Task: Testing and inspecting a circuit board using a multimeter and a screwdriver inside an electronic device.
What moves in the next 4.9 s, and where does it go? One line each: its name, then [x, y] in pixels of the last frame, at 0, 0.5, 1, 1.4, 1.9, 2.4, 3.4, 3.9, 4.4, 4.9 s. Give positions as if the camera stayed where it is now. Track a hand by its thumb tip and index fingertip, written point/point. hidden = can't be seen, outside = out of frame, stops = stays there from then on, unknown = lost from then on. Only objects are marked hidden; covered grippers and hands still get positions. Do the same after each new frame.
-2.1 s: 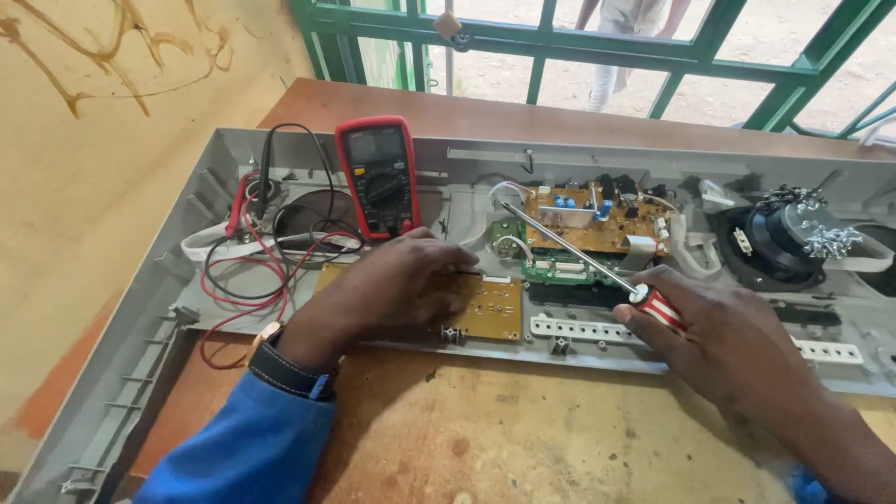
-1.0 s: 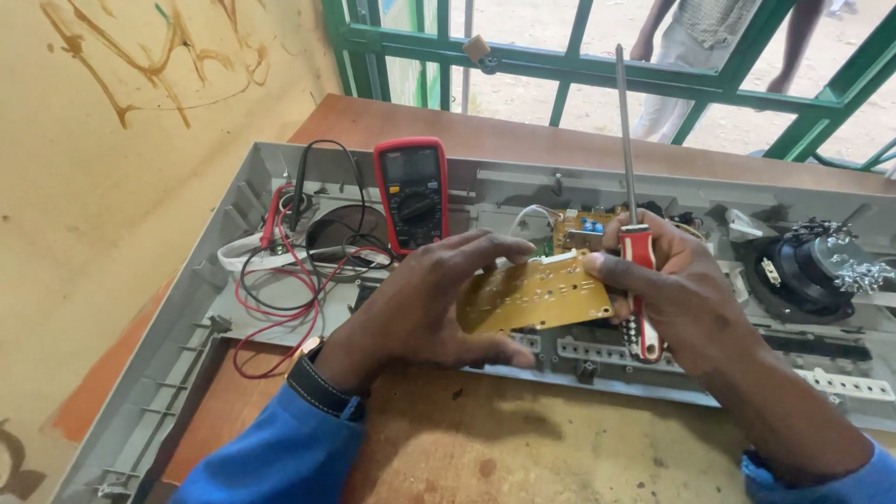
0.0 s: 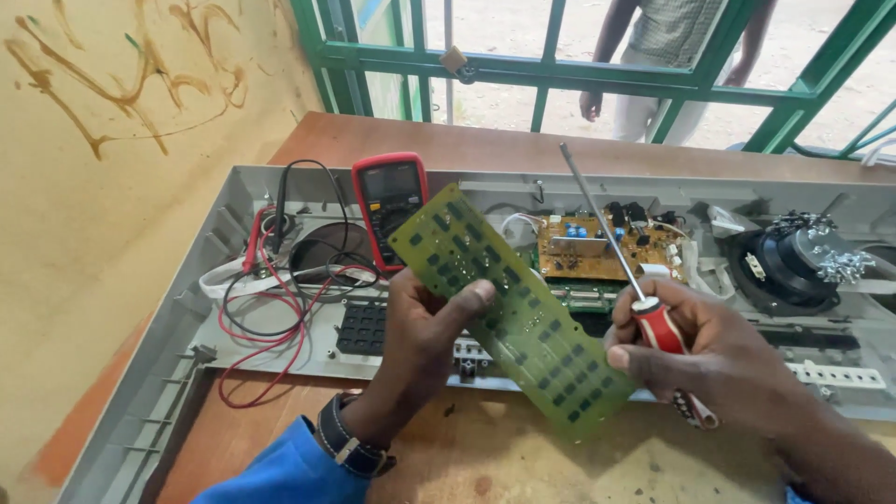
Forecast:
long yellow and green circuit board: [511, 315] [601, 330] [605, 331] [606, 335] [603, 331] [611, 333] [606, 342] [596, 339] [610, 348] [612, 347]
screwdriver with red and white handle: [640, 297] [738, 253] [731, 253] [725, 257] [718, 259] [733, 252] [697, 276] [694, 270] [679, 278] [669, 284]
left hand: [487, 287]/[491, 283] [515, 315]/[518, 282] [520, 326]/[526, 290] [517, 325]/[524, 298] [522, 329]/[526, 298] [518, 319]/[520, 327] [507, 317]/[518, 333] [473, 310]/[508, 314] [497, 336]/[518, 338] [479, 329]/[509, 319]
right hand: [611, 361]/[619, 335] [706, 309]/[714, 292] [707, 304]/[717, 293] [700, 311]/[707, 299] [696, 303]/[700, 289] [703, 291]/[711, 291] [678, 329]/[705, 325] [668, 313]/[698, 310] [671, 309]/[688, 291] [668, 309]/[662, 312]

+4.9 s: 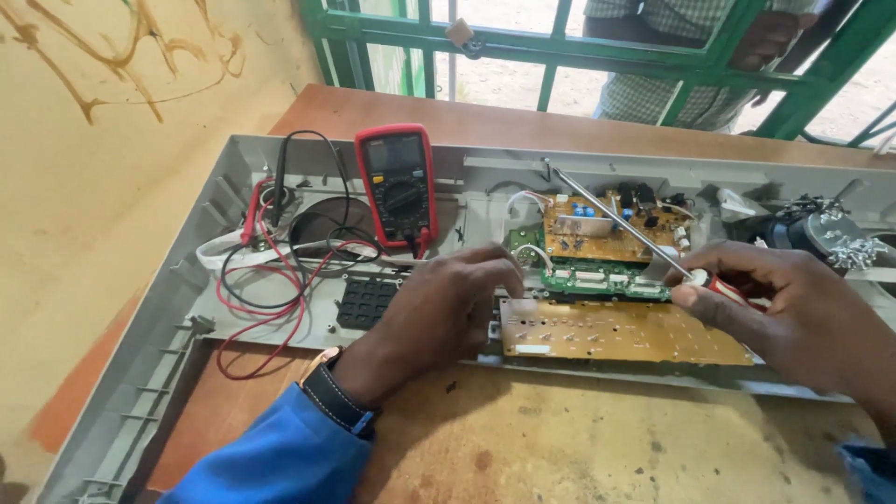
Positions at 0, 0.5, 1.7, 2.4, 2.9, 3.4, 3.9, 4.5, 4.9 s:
screwdriver with red and white handle: [680, 269] [542, 205] [486, 204] [471, 205] stops
red multimeter probe with lead: [252, 213] hidden [283, 183] [342, 109] [564, 270] [688, 263] [701, 323] [733, 254] outside
black multimeter probe with lead: [277, 192] hidden [270, 165] [283, 117] [479, 224] [487, 262] [459, 252] [509, 306] [466, 265]
left hand: [484, 310]/[516, 300] [294, 175]/[267, 153] [272, 199]/[268, 185] [343, 142]/[319, 111] [509, 249]/[535, 242] [523, 277]/[547, 277] [507, 259]/[512, 255] [546, 304]/[565, 317] [498, 259]/[521, 271]
right hand: [678, 294]/[671, 298] [516, 208]/[534, 239] [468, 230]/[492, 209] [479, 209]/[484, 180] [599, 254]/[583, 265] [687, 291]/[692, 268] [740, 345]/[793, 403] [782, 272]/[731, 268] outside

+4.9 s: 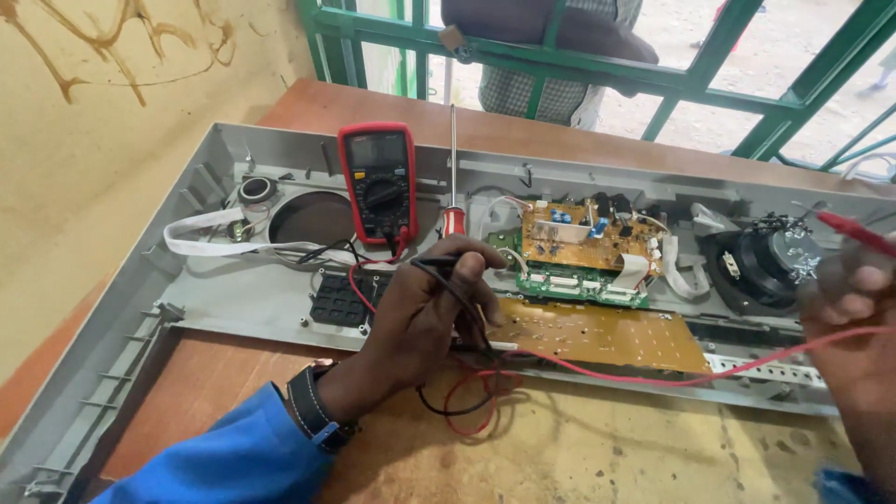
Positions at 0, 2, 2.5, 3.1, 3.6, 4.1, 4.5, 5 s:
red multimeter probe with lead: [860, 234] hidden hidden [778, 241] [634, 300] [602, 306] [461, 234] [381, 123]
black multimeter probe with lead: [448, 263] hidden hidden [793, 308] [611, 391] [751, 319] [857, 263] [819, 262]
left hand: [479, 258]/[501, 272] [413, 352]/[405, 337] [357, 275]/[353, 293] [326, 233]/[309, 219] [582, 371]/[582, 341] [605, 361]/[570, 401] [406, 224]/[431, 283] [433, 264]/[465, 247]

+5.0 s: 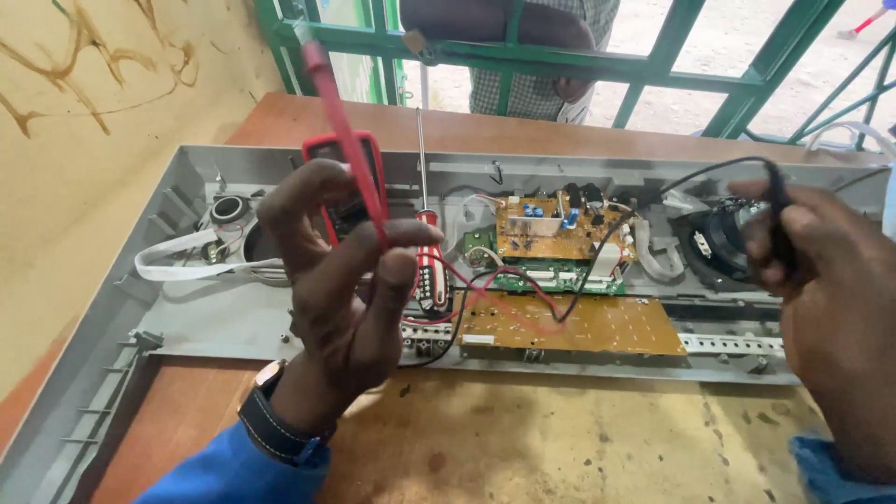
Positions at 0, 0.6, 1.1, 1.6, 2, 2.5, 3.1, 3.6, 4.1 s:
red multimeter probe with lead: [340, 123] [515, 290] [547, 326] [511, 298] [522, 305] [438, 243] [276, 230] [455, 340] [513, 321]
black multimeter probe with lead: [778, 224] [559, 359] [656, 374] [588, 325] [590, 374] [713, 344] [721, 244] [622, 336] [544, 396]
left hand: [402, 254]/[436, 238] [522, 350]/[566, 305] [498, 346]/[550, 342] [504, 321]/[539, 309] [522, 347]/[543, 327] [431, 253]/[433, 226] [214, 189]/[283, 177] [457, 327]/[490, 259] [496, 307]/[537, 248]
right hand: [796, 218]/[740, 190] [554, 415]/[537, 341] [644, 441]/[626, 296] [634, 363]/[556, 305] [533, 406]/[578, 318] [751, 329]/[697, 285] [758, 223]/[734, 240] [650, 323]/[593, 278] [551, 403]/[542, 385]

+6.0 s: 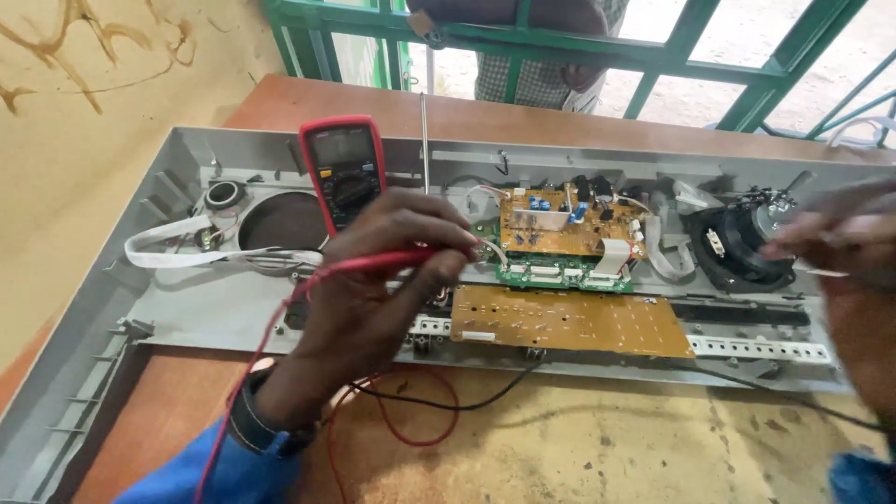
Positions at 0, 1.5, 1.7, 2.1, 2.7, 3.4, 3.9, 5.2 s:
long yellow and green circuit board: [567, 321] [567, 321] [572, 307] [572, 307] [569, 331] [568, 341] stops
red multimeter probe with lead: [399, 259] [526, 351] [538, 318] [529, 356] [508, 324] [530, 350] stops
black multimeter probe with lead: [847, 274] [668, 359] [656, 353] [648, 352] [666, 380] [663, 387] [669, 364] [677, 367]
left hand: [457, 250]/[470, 245] [567, 320]/[570, 320] [569, 295]/[566, 313] [570, 316]/[573, 318] [552, 332]/[550, 334] [568, 355]/[579, 343] [569, 352]/[573, 343] [567, 347]/[571, 343]
right hand: [888, 259]/[796, 246] [598, 375]/[618, 313] [607, 369]/[608, 324] [603, 355]/[606, 346] [591, 377]/[600, 345] [616, 377]/[614, 358] [615, 357]/[621, 339] [618, 361]/[613, 351]

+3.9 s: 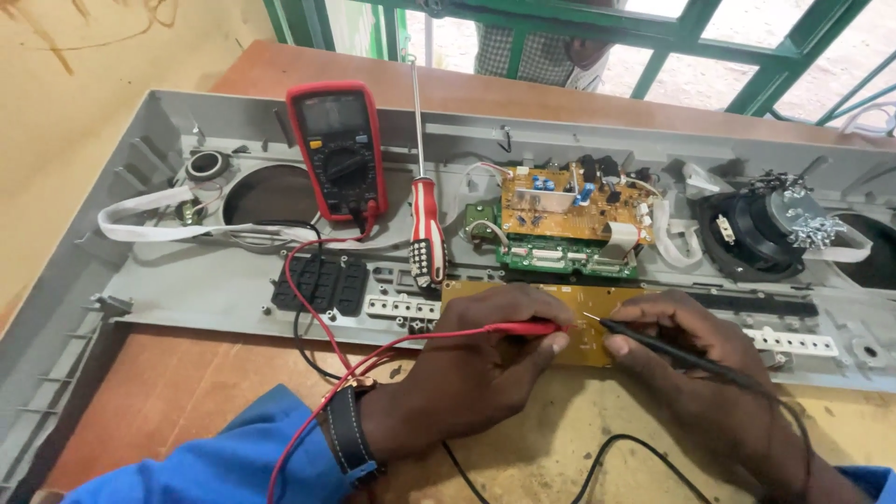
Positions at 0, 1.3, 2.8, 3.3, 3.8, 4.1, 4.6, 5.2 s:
black multimeter probe with lead: [665, 349] [673, 352] [686, 347] [678, 346] [675, 347] [675, 345] [679, 344] [682, 337]
left hand: [567, 334]/[571, 326] [565, 329]/[569, 325] [566, 328]/[575, 322] [571, 332]/[575, 327] [567, 331]/[573, 330] [567, 332]/[572, 330] [569, 330]/[573, 327] [568, 340]/[568, 344]

